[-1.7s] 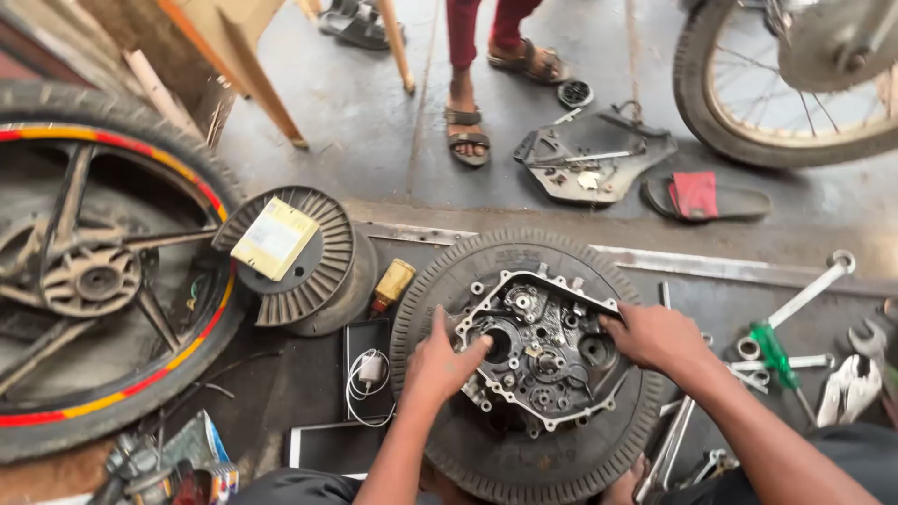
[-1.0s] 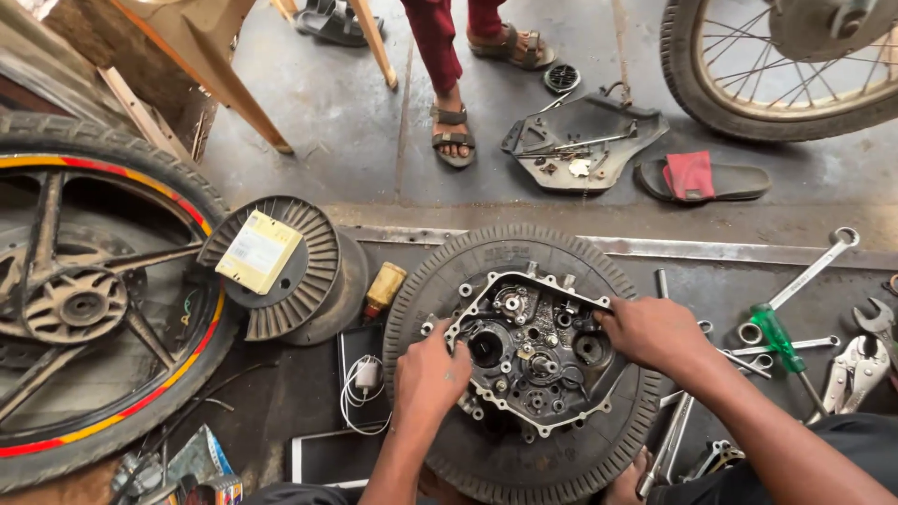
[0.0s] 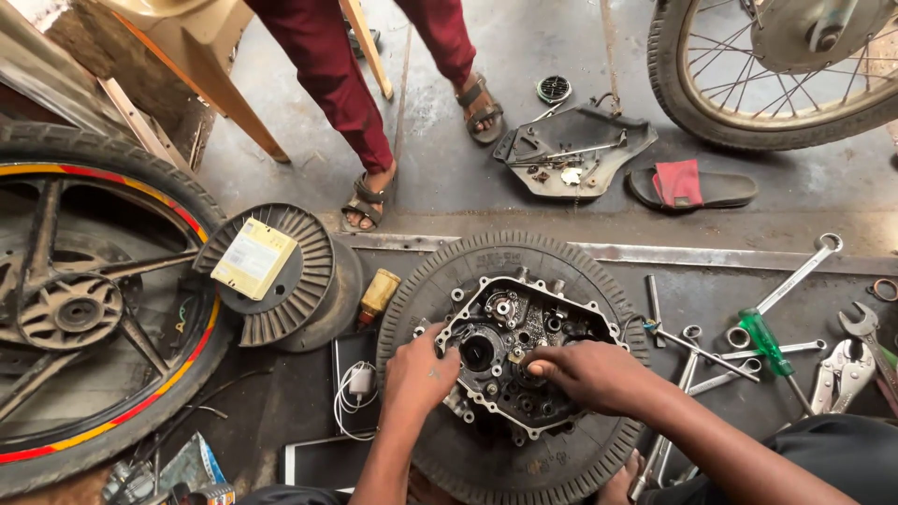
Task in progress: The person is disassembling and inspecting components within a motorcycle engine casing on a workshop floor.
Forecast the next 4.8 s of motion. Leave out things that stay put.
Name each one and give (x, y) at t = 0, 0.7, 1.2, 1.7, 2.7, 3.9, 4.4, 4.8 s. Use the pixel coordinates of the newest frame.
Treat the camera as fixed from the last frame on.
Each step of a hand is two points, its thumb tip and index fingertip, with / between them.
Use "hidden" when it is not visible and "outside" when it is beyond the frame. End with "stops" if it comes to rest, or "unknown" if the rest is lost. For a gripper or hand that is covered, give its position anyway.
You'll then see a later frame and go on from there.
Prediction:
silver engine crankcase half: (528, 356) (522, 347) (520, 347) (520, 345) (510, 344) (525, 334) stops
large double-ended ring spanner: (669, 421) (669, 421) (669, 421) (669, 421) (669, 421) (681, 392) (626, 348) (587, 354)
left hand: (453, 348)/(442, 322) (479, 358)/(442, 361) (466, 358)/(439, 363) (476, 363)/(421, 367) (465, 362)/(425, 346) (473, 350)/(427, 337) (473, 347)/(414, 346) (473, 347)/(416, 344)
right hand: (535, 369)/(529, 362) (577, 326)/(590, 308) (584, 323)/(604, 317) (587, 328)/(607, 323) (526, 363)/(533, 347) (663, 351)/(663, 359) (604, 409)/(620, 357) (589, 418)/(590, 364)

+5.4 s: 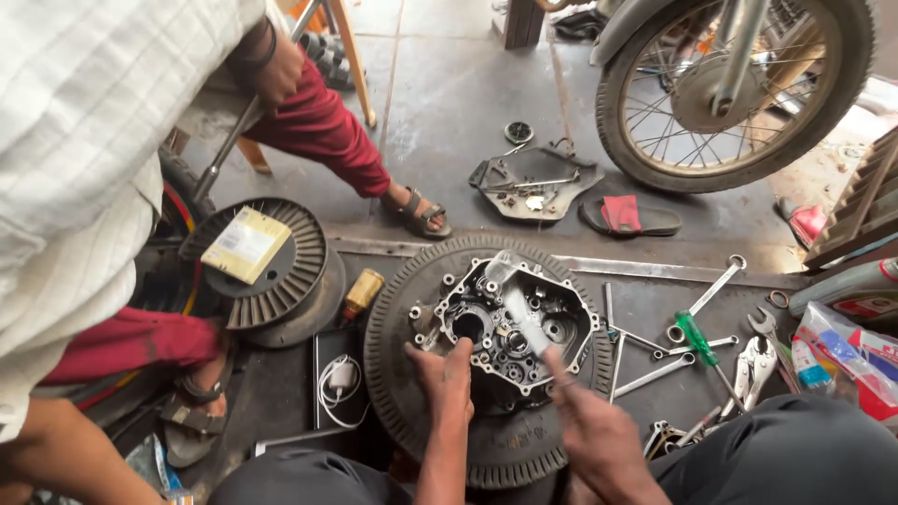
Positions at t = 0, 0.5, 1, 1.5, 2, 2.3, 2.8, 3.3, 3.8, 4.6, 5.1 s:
large double-ended ring spanner: (543, 351) (612, 335) (638, 355) (554, 370) (559, 375) (609, 345) (585, 357) (546, 381) (614, 330) (591, 341) (593, 347)
left hand: (467, 340)/(409, 346) (467, 344)/(407, 349) (465, 346)/(405, 350) (464, 346)/(404, 354) (468, 348)/(418, 344) (466, 345)/(403, 347) (472, 350)/(412, 350) (471, 353)/(405, 354) (468, 350)/(409, 345) (467, 352)/(431, 331) (469, 347)/(427, 328)
right hand: (555, 398)/(554, 350) (610, 391)/(621, 340) (590, 401)/(598, 353) (575, 420)/(562, 380) (578, 428)/(571, 378) (606, 412)/(604, 404) (592, 408)/(596, 360) (562, 435)/(554, 379) (605, 324)/(604, 345) (576, 339)/(589, 335) (577, 346)/(594, 340)

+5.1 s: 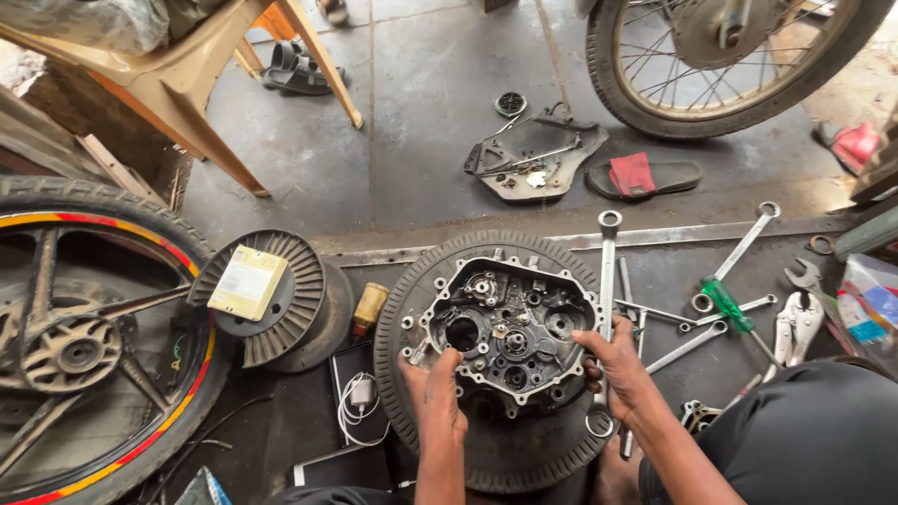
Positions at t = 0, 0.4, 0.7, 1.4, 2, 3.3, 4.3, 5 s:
silver engine crankcase half: (508, 332) (508, 331) (508, 329) (510, 314) (514, 306) stops
large double-ended ring spanner: (605, 323) (607, 330) (607, 333) (621, 351) (561, 365) (570, 384) (580, 404) (578, 393)
left hand: (457, 354)/(417, 337) (456, 336)/(405, 344) (445, 338)/(421, 354) (503, 365)/(451, 351) (504, 360)/(454, 352) (509, 357)/(457, 354) (517, 349)/(459, 345) (511, 355)/(468, 342)
right hand: (576, 334)/(598, 321) (577, 349)/(600, 330) (578, 346)/(601, 331) (602, 344)/(610, 360) (574, 385)/(567, 416) (581, 406)/(579, 437) (587, 422)/(577, 446) (600, 421)/(578, 440)

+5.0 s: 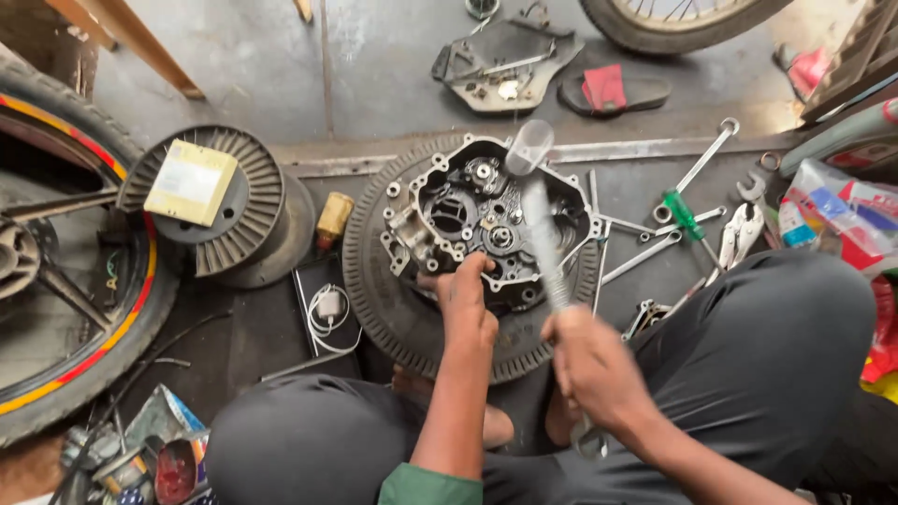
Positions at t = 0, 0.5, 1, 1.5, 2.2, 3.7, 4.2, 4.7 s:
silver engine crankcase half: (491, 220) (497, 218) (494, 222) (499, 226) (497, 205) (263, 390) stops
large double-ended ring spanner: (557, 290) (568, 321) (582, 284) (579, 319) (699, 228) (627, 248) stops
left hand: (488, 262)/(442, 254) (492, 268)/(432, 275) (491, 265)/(437, 259) (494, 268)/(433, 268) (481, 254)/(473, 257) unknown
right hand: (577, 314)/(554, 334) (570, 312)/(558, 344) (590, 303)/(567, 334) (577, 306)/(567, 342) (711, 249)/(660, 272) (613, 228)/(621, 232) (517, 263)/(486, 230) (494, 260)/(525, 251)

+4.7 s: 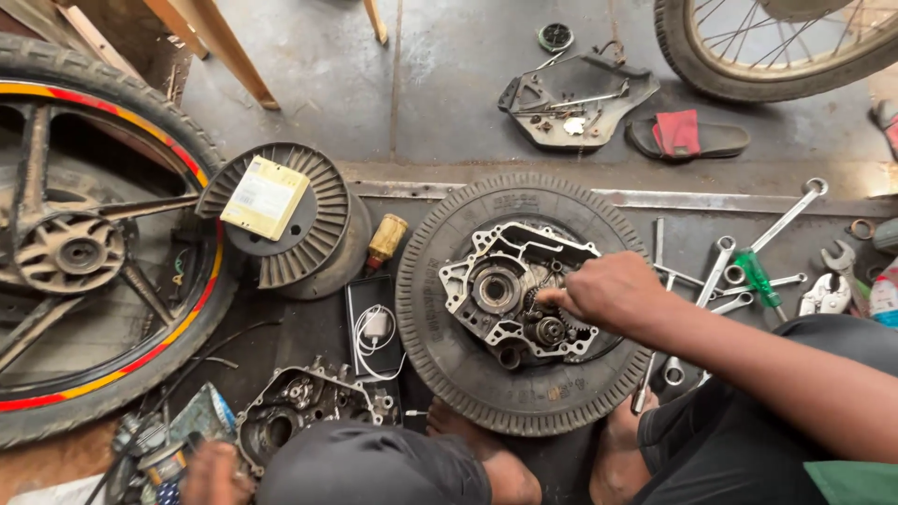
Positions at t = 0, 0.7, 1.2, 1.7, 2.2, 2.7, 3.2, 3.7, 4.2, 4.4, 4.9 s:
transmission gear cluster: (553, 311) (547, 311) (542, 312) stops
right hand: (551, 301)/(585, 296) (554, 307)/(580, 299) (565, 314)/(556, 298) (543, 319)/(559, 297) (557, 313)/(558, 292) (558, 309)/(548, 295) (548, 304)/(557, 291) (539, 311)/(571, 293) (547, 312)/(557, 289) (542, 308)/(554, 299) (557, 305)/(545, 273)

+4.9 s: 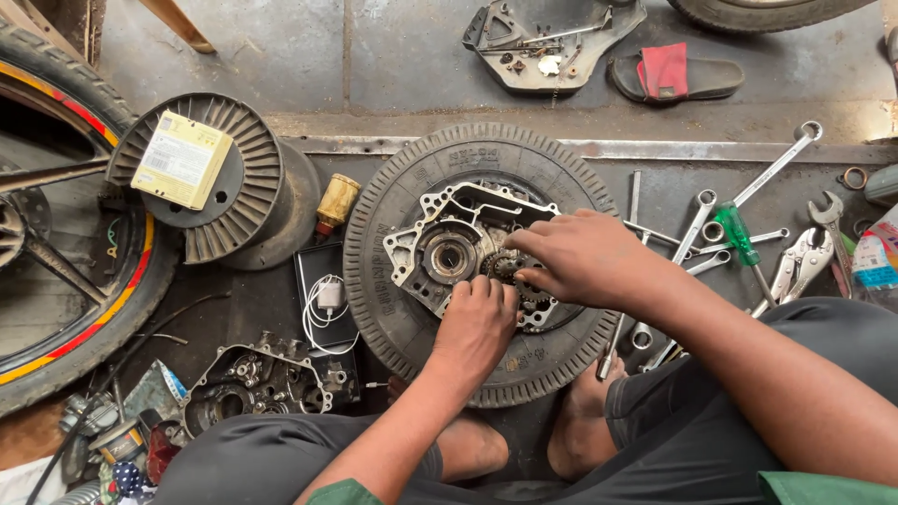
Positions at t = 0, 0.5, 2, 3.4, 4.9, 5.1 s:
left hand: (518, 315)/(498, 298) (505, 314)/(510, 297) (524, 313)/(490, 298) (521, 311)/(493, 294) (63, 276)/(18, 236) (320, 264)/(259, 221)
right hand: (526, 279)/(514, 244) (534, 278)/(523, 262) (518, 276)/(524, 260) (505, 275)/(535, 260) outside (797, 84)/(810, 44)

